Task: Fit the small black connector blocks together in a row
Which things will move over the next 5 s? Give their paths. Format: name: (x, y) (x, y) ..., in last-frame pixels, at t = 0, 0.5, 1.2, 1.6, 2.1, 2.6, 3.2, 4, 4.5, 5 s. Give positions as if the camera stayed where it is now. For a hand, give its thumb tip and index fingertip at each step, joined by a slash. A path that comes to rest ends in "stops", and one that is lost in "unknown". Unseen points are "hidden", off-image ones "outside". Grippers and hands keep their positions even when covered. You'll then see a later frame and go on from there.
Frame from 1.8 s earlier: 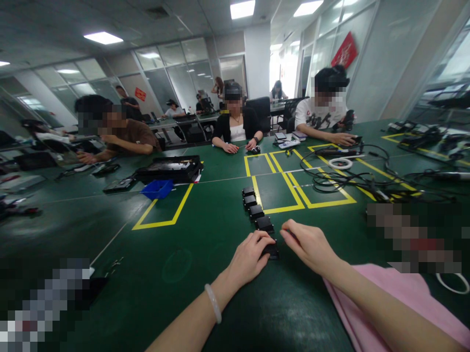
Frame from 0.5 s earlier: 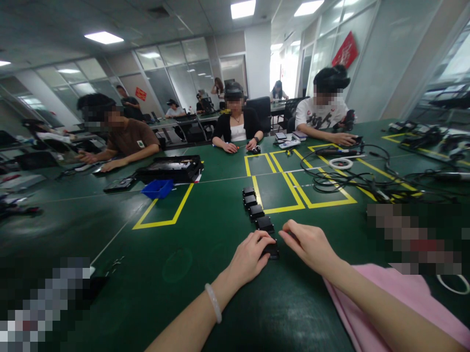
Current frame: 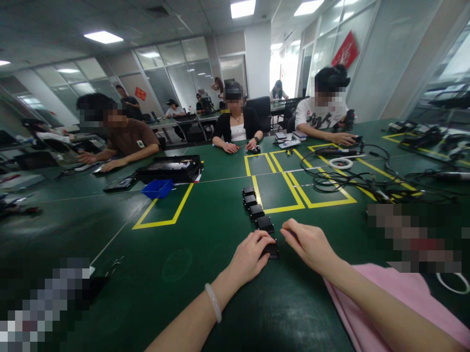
small thin screwdriver: (280, 233) (280, 233) (280, 233) (280, 233) (280, 233) (281, 231) (281, 231) (290, 234) stops
left hand: (267, 255)/(276, 244) (267, 255)/(276, 243) (267, 255)/(276, 243) (267, 255)/(276, 243) (267, 255)/(276, 244) (267, 255)/(275, 244) (266, 254)/(275, 243) (274, 251)/(276, 247) (276, 250)/(277, 245) (280, 245)/(277, 245)

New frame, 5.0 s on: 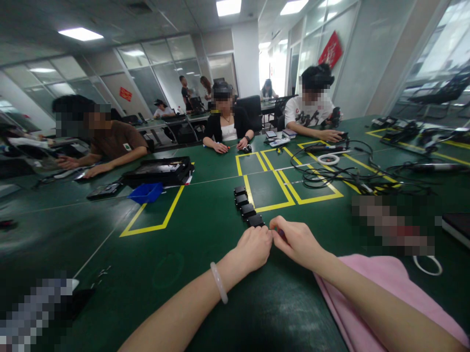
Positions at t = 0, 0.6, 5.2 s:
small thin screwdriver: (279, 233) (285, 221) (269, 215)
left hand: (271, 243)/(269, 243) (225, 238)/(224, 239) unknown
right hand: (274, 233)/(271, 231) (284, 213)/(284, 215) (267, 217)/(266, 217)

